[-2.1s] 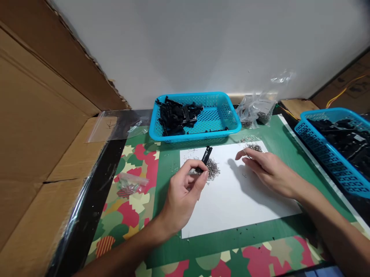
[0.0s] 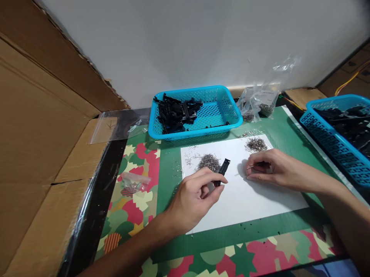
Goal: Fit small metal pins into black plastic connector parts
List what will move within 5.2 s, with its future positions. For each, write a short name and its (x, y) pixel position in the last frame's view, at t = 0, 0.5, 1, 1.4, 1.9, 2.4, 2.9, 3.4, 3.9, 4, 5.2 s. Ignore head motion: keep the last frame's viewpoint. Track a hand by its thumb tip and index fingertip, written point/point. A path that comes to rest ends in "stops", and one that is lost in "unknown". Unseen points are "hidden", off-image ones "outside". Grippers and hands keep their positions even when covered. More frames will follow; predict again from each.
black plastic connector part: (222, 172) (225, 178) (227, 179) (227, 179) (228, 180) (227, 178) (225, 177) (224, 174) (225, 176) (224, 176) (227, 178)
left hand: (221, 185)/(227, 184) (227, 192)/(229, 175) (231, 192)/(231, 178) (229, 193)/(231, 177) (230, 192)/(232, 180) (229, 192)/(232, 179) (228, 190)/(232, 177) (224, 186)/(228, 171) (225, 186)/(228, 173) stops
right hand: (247, 174)/(251, 178) (235, 171)/(239, 175) (234, 170)/(242, 175) (234, 171)/(240, 175) (236, 172)/(242, 176) (233, 169)/(242, 176) (231, 169)/(239, 177) (239, 150)/(235, 162) (245, 143)/(241, 165) (237, 157)/(240, 166) (232, 166)/(236, 175)

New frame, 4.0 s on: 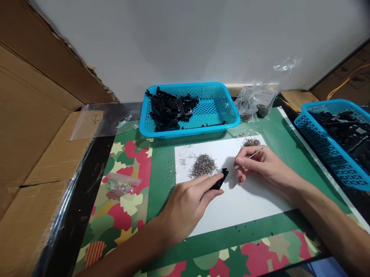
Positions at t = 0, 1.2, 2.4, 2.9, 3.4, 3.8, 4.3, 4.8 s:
black plastic connector part: (221, 178) (223, 181) (234, 148) (342, 104) (334, 106) (327, 108) (315, 112) (315, 112)
black plastic connector part: (213, 124) (213, 124) (213, 124) (213, 124) (213, 124) (206, 128) (213, 137) (211, 171)
thin metal rod tool: (250, 158) (242, 161) hidden hidden hidden hidden hidden hidden
right hand: (235, 160)/(237, 169) (229, 168)/(232, 177) (255, 139)/(243, 143) (334, 97)/(333, 99) (194, 116)/(193, 117) (201, 129)/(200, 129) (204, 119)/(208, 124) (215, 157)/(222, 163)

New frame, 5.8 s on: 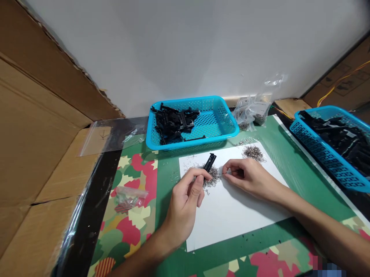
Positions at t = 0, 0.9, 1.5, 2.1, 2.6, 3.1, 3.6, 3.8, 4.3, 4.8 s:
black plastic connector part: (208, 165) (206, 164) (207, 165) (215, 172) (214, 172) (214, 173) (211, 169) (216, 174) (218, 175) (220, 175)
thin metal rod tool: hidden hidden hidden (232, 180) (233, 190) (233, 201) (237, 198) (236, 201) (234, 205) (236, 205)
left hand: (202, 175)/(208, 182) (204, 174)/(209, 178) (205, 176)/(210, 179) (217, 186)/(219, 191) (214, 183)/(217, 191) (214, 183)/(216, 192) (213, 185)/(209, 171) (223, 193)/(209, 165) (222, 193)/(216, 173) (222, 189)/(220, 173)
right hand: (227, 176)/(223, 177) (226, 174)/(227, 176) (223, 172)/(223, 174) (219, 182)/(220, 186) (224, 188)/(220, 187) (225, 188)/(219, 188) (227, 184)/(226, 190) (228, 187)/(225, 193) (230, 192)/(222, 191) (229, 191)/(223, 191)

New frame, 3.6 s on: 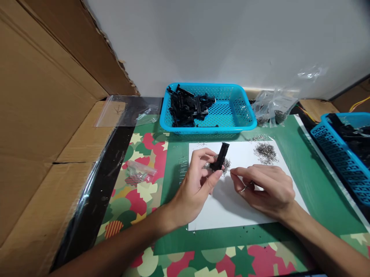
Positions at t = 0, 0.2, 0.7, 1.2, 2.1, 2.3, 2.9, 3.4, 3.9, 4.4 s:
black plastic connector part: (221, 157) (225, 163) (226, 164) (229, 165) (232, 172) (236, 180) (230, 188) (233, 186) (235, 186) (242, 182)
thin metal rod tool: (245, 189) (243, 191) (241, 194) (242, 195) (275, 170) (284, 163) (253, 171) (241, 172) (243, 175) (269, 144)
left hand: (222, 172)/(218, 158) (231, 181)/(219, 152) (230, 181)/(225, 162) (231, 177)/(228, 163) (225, 178)/(224, 172) (228, 186)/(230, 179) (225, 190)/(228, 190) (227, 188)/(227, 189) (229, 190)/(228, 191) (227, 190)/(231, 183)
right hand: (236, 174)/(234, 179) (237, 177)/(233, 181) (238, 181)/(229, 180) (236, 180)/(230, 179) (246, 172)/(243, 173) (280, 159)/(257, 160) (242, 180)/(240, 182) (235, 178)/(235, 187) (237, 181)/(237, 189) (258, 150)/(256, 163)

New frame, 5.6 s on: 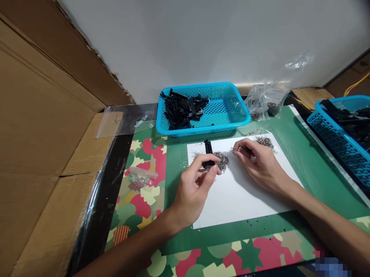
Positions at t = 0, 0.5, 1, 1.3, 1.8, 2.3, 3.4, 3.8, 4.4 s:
black plastic connector part: (209, 153) (216, 156) (214, 156) (218, 159) (229, 171) (231, 175) stops
thin metal rod tool: (241, 149) (231, 164) (239, 161) (239, 161) (249, 155) (245, 159) (243, 164) stops
left hand: (216, 168)/(218, 163) (225, 174)/(222, 175) (222, 170)/(219, 174) (224, 174)/(223, 177) (225, 180)/(227, 180) (227, 183)/(229, 183) (230, 184)/(231, 184) stops
right hand: (236, 153)/(235, 155) (224, 173)/(227, 178) (225, 172)/(226, 174) (227, 174)/(231, 176) (242, 167)/(251, 171) (244, 169)/(251, 175) (240, 170)/(256, 179) (238, 168)/(249, 180) (241, 170)/(245, 176)

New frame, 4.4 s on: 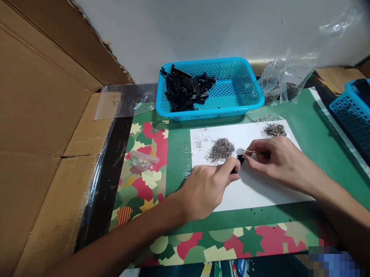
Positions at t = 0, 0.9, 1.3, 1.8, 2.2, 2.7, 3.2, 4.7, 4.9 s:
black plastic connector part: (238, 162) (238, 163) (239, 162) (233, 164) (234, 167) (233, 167) (231, 168) (208, 137) (208, 138)
thin metal rod tool: (252, 152) (247, 155) (251, 151) (244, 148) (268, 129) (259, 120) (257, 120) (253, 174) (256, 176)
left hand: (237, 173)/(237, 173) (237, 174)/(237, 174) (238, 174)/(236, 174) (239, 178)/(235, 177) (237, 181)/(234, 182) (236, 182)/(234, 182) (236, 182)/(234, 182) (224, 158)/(225, 162) (223, 158)/(224, 164)
right hand: (246, 157)/(251, 164) (248, 160)/(249, 167) (246, 154)/(245, 160) (245, 149)/(237, 151) (257, 130)/(257, 136) (256, 120)/(254, 122) (257, 120)/(253, 124) (230, 157)/(227, 158) (231, 157)/(228, 156)

